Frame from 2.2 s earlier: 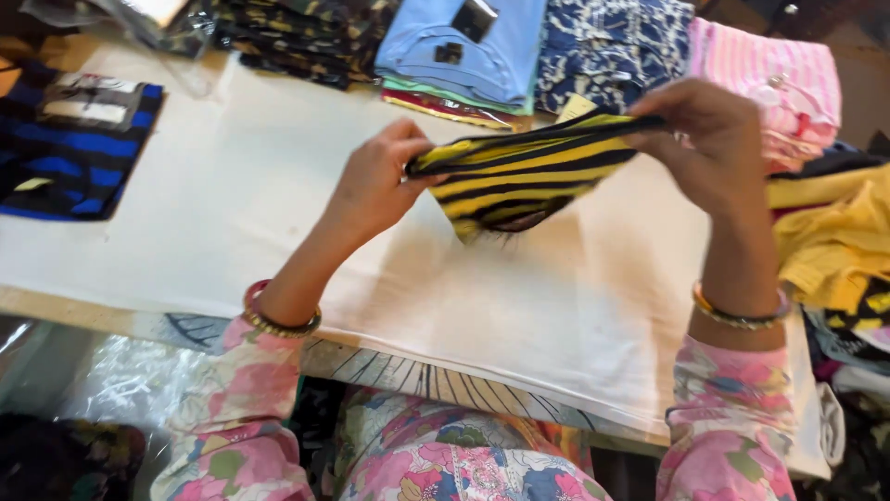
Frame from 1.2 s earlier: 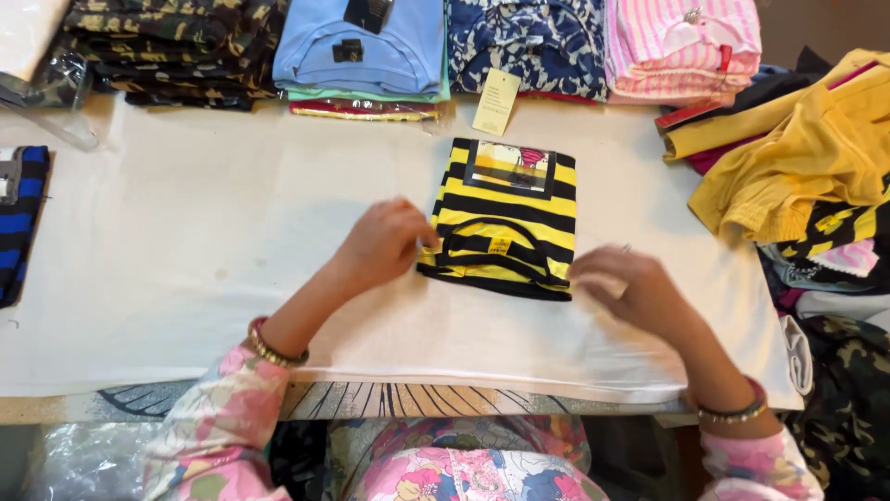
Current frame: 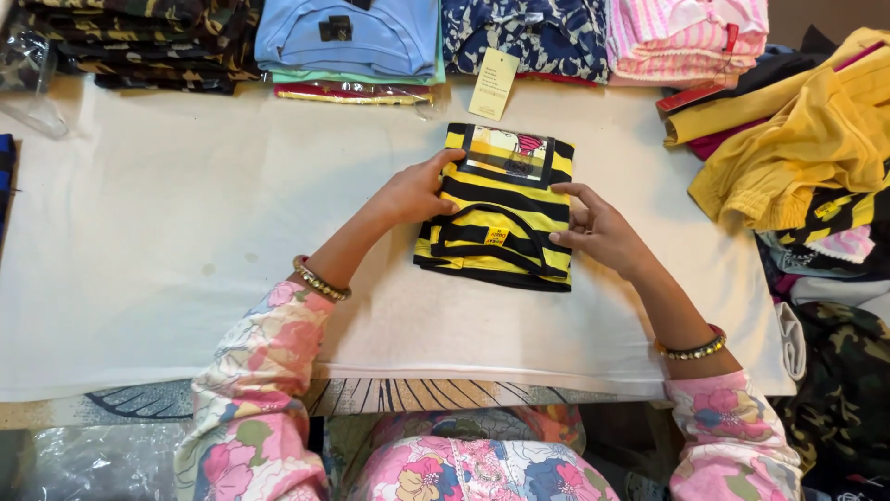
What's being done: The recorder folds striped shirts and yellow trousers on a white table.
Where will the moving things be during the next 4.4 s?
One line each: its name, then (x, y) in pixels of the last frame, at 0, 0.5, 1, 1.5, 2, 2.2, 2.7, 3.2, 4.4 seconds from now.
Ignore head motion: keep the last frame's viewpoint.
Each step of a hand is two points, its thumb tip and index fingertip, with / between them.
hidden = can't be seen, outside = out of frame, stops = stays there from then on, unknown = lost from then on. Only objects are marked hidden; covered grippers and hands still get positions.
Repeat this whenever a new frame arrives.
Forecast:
yellow and black striped shirt: (501, 207) (500, 207) (500, 200) (505, 200) (501, 200) (505, 201) (499, 208) (502, 206) (528, 222)
left hand: (459, 210)/(457, 152) (455, 221)/(459, 168) (466, 275)/(474, 244) (468, 233)/(475, 220) (448, 229)/(458, 220) (447, 236)/(453, 228) (426, 271)/(444, 250) (438, 267)/(452, 251) (455, 215)/(452, 204)
right hand: (552, 237)/(551, 193) (554, 251)/(549, 222) (533, 280)/(528, 237) (540, 255)/(538, 236) (558, 275)/(558, 259) (577, 269)/(573, 258) (557, 296)/(554, 270) (557, 289)/(552, 274) (609, 248)/(599, 238)

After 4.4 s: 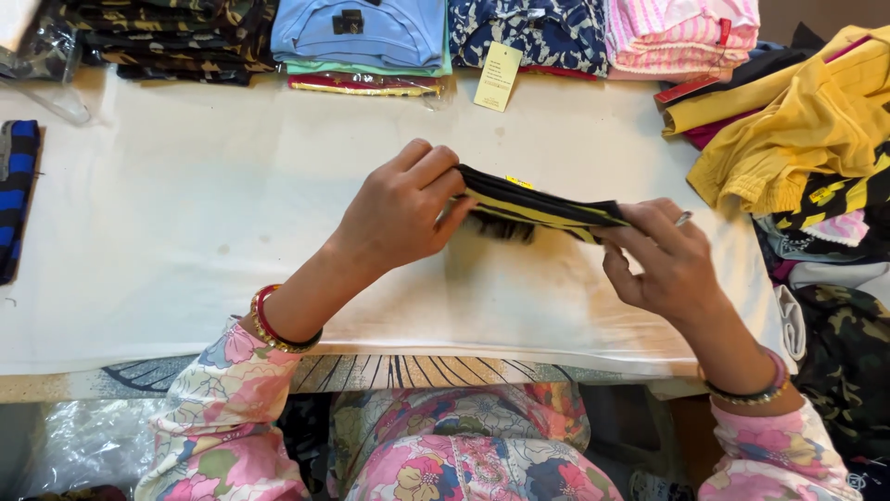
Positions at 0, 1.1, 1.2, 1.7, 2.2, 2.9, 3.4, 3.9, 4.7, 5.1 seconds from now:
yellow and black striped shirt: (535, 209) outside outside outside outside stops
yellow and black striped shirt: (840, 196) (840, 196) (840, 196) (840, 196) outside (848, 126) (505, 196) (547, 165) (498, 163) (481, 145)
left hand: (464, 203)/(461, 192) outside outside (636, 40)/(665, 13) (472, 217)/(492, 180) (439, 205)/(442, 166) (435, 193)/(429, 148) (496, 255)/(510, 234) (389, 200)/(397, 148) (361, 144)/(368, 132)
right hand: (611, 237)/(602, 227) outside outside (765, 33)/(766, 9) outside (714, 181)/(702, 142) (518, 207)/(522, 138) (636, 138)/(631, 116) (531, 250)/(528, 214) (592, 131)/(597, 133)

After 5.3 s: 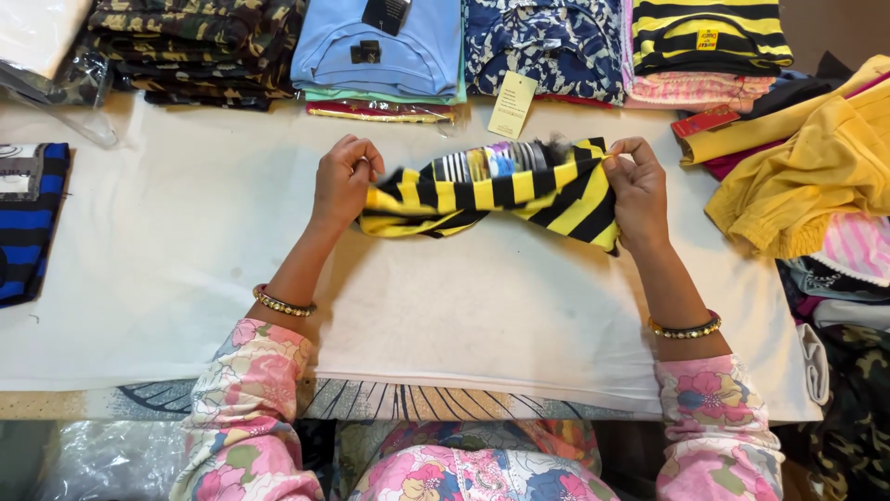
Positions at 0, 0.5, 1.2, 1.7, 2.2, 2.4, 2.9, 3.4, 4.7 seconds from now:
yellow and black striped shirt: (489, 188) (503, 190) (498, 164) (539, 157) (548, 279) (511, 276) (493, 224) (488, 231) (494, 190)
left hand: (367, 164)/(378, 168) (404, 239)/(400, 217) (362, 127)/(362, 126) (379, 147)/(387, 125) (306, 146)/(292, 107) (354, 77)/(352, 65) (413, 179)/(415, 162) (369, 345)/(379, 328) (361, 194)/(364, 139)
right hand: (603, 160)/(608, 156) (596, 216)/(614, 203) (666, 137)/(679, 133) (802, 145)/(803, 142) outside (856, 167)/(872, 170) (606, 199)/(607, 187) (625, 337)/(612, 322) (651, 225)/(664, 194)

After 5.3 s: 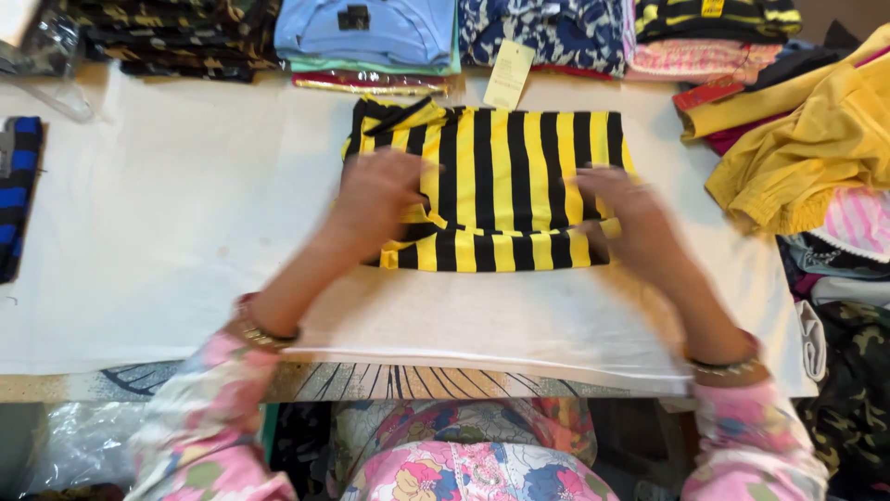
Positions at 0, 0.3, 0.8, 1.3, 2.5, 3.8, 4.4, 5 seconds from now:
yellow and black striped shirt: (489, 191) (489, 191) (489, 191) (486, 188) (478, 197) (481, 165) (484, 158) (489, 159)
left hand: (420, 201)/(431, 167) (413, 187)/(409, 138) (410, 162)/(407, 116) (376, 120)/(356, 104) (371, 117)/(378, 111) (355, 90)/(337, 80) (378, 204)/(380, 161) (361, 204)/(344, 135)
right hand: (576, 231)/(573, 179) (569, 183)/(577, 135) (552, 149)/(566, 112) (605, 134)/(615, 113) (592, 133)/(562, 109) (609, 113)/(622, 108) (601, 217)/(606, 171) (623, 225)/(629, 197)

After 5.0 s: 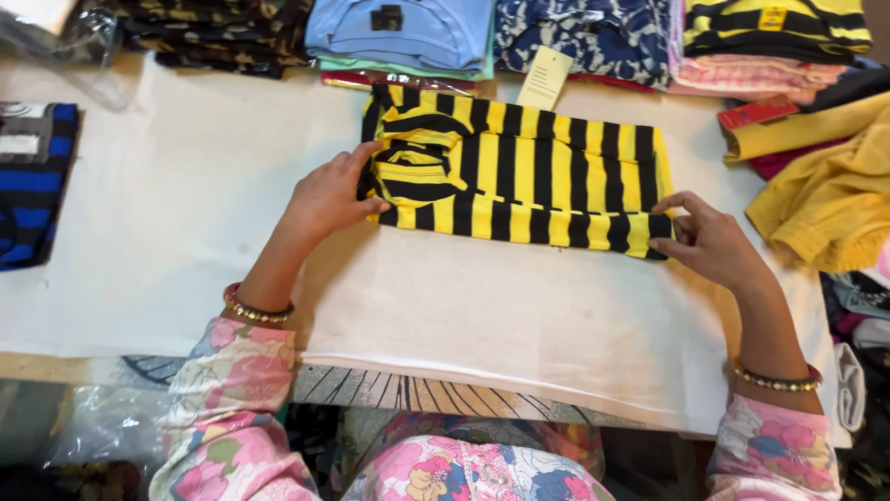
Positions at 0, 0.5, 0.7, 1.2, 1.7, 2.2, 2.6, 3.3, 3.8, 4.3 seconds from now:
left hand: (386, 209)/(373, 140) (360, 176)/(356, 169) (372, 192)/(352, 190) (375, 198)/(357, 194) (373, 199)/(358, 195) (392, 191)/(373, 180) (387, 179)/(368, 177) (391, 144)/(374, 131) (396, 100)/(387, 92) (383, 125)/(381, 125)
right hand: (653, 245)/(660, 215) (588, 252)/(587, 201) (573, 240)/(574, 195) (423, 188)/(422, 169) (447, 168)/(463, 155) (409, 182)/(422, 164) (415, 161)/(423, 144) (420, 162)/(423, 137) (445, 149)/(434, 129) (470, 129)/(453, 120)

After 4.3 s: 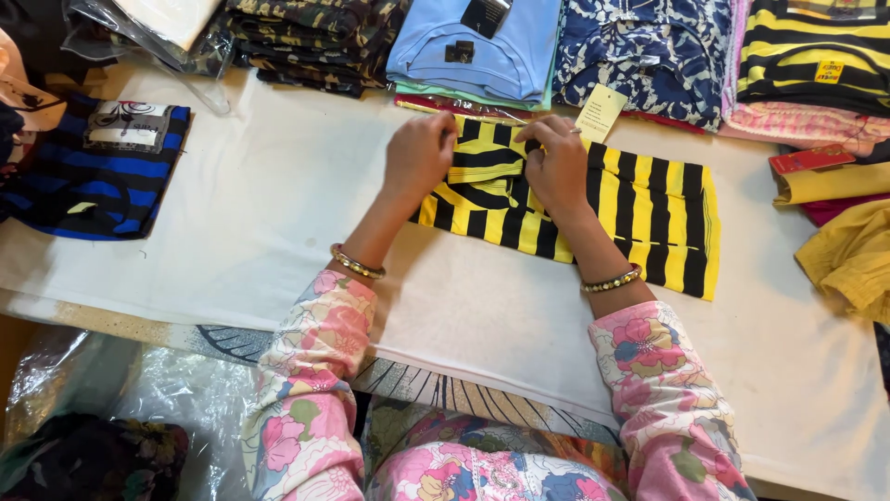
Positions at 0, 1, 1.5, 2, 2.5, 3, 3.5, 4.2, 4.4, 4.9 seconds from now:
yellow and black striped shirt: (567, 203) (574, 201) (576, 200) (569, 194) (565, 197) (560, 200) (548, 195) (529, 191) (522, 186) (485, 180)
left hand: (455, 138)/(453, 138) (501, 182)/(504, 144) (499, 182)/(502, 146) (583, 214)/(593, 197) (663, 213)/(689, 201) (672, 225)/(695, 207) (705, 298)/(714, 287) (597, 226)/(607, 231) (526, 210)/(517, 211) (425, 209)/(414, 190)
right hand: (539, 149)/(523, 139) (715, 192)/(710, 185) (692, 206)/(697, 171) (695, 251)/(707, 238) (697, 249)/(708, 237) (697, 244)/(710, 233) (690, 179)/(711, 166) (629, 153)/(606, 143) (555, 122)/(543, 116) (445, 122)/(441, 109)

